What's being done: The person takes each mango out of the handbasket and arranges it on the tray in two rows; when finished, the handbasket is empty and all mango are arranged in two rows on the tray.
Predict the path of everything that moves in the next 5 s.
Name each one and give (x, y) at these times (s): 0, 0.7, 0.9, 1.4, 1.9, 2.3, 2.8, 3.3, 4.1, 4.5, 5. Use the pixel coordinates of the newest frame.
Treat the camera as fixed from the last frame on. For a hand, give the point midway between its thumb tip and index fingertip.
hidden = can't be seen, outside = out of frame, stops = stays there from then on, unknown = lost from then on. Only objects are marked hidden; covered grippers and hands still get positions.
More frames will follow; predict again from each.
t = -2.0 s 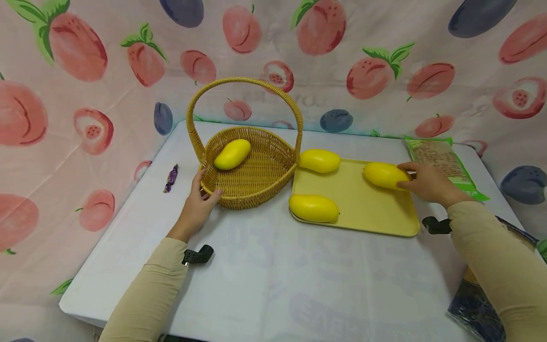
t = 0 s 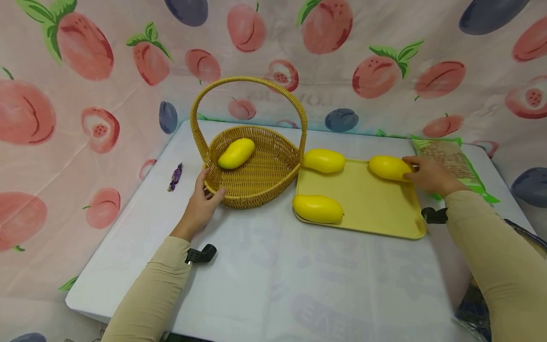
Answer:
right hand: (403, 167) (405, 164) (406, 162) (398, 157) (379, 159) (358, 162) (325, 167) (303, 167) (278, 162) (268, 160) (260, 154)

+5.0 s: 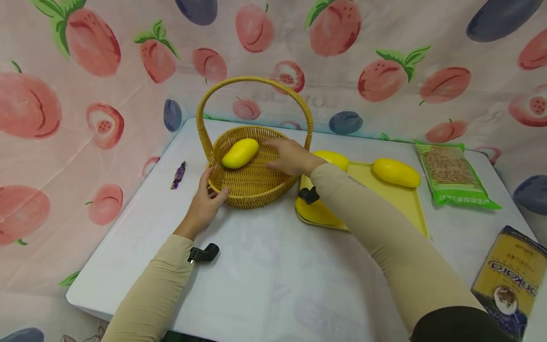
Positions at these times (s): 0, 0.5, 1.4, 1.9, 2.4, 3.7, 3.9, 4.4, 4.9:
yellow mango: (240, 153) (240, 153) (240, 153) (240, 153) (237, 153) (231, 162) (231, 162) (230, 166) (229, 171)

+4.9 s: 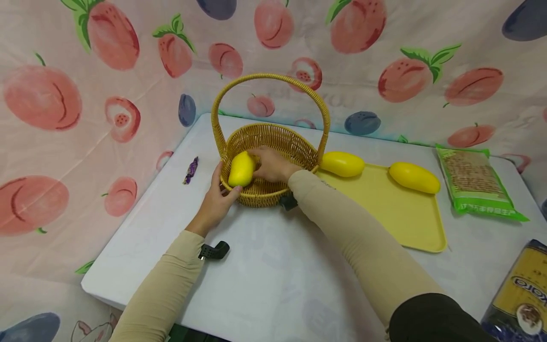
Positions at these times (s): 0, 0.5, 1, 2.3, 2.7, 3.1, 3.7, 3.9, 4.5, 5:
yellow mango: (242, 169) (242, 171) (242, 174) (246, 178) (247, 179) (253, 176) (271, 170) (279, 171) (309, 173) (351, 178)
right hand: (251, 163) (250, 167) (247, 171) (250, 176) (251, 177) (256, 173) (274, 167) (283, 167) (313, 171) (354, 176)

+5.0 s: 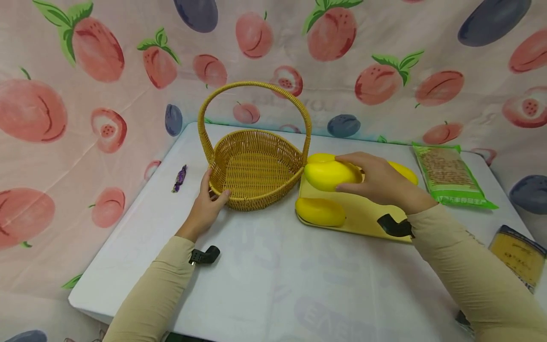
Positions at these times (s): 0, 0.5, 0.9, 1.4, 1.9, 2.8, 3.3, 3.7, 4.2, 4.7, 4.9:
yellow mango: (332, 176) (365, 184) (379, 195) (386, 203) (390, 210) (397, 219) (401, 223) (404, 223) (409, 225) (415, 226) (419, 226)
right hand: (335, 174) (368, 184) (381, 194) (388, 202) (392, 207) (399, 216) (404, 220) (407, 221) (413, 222) (420, 222) (424, 223)

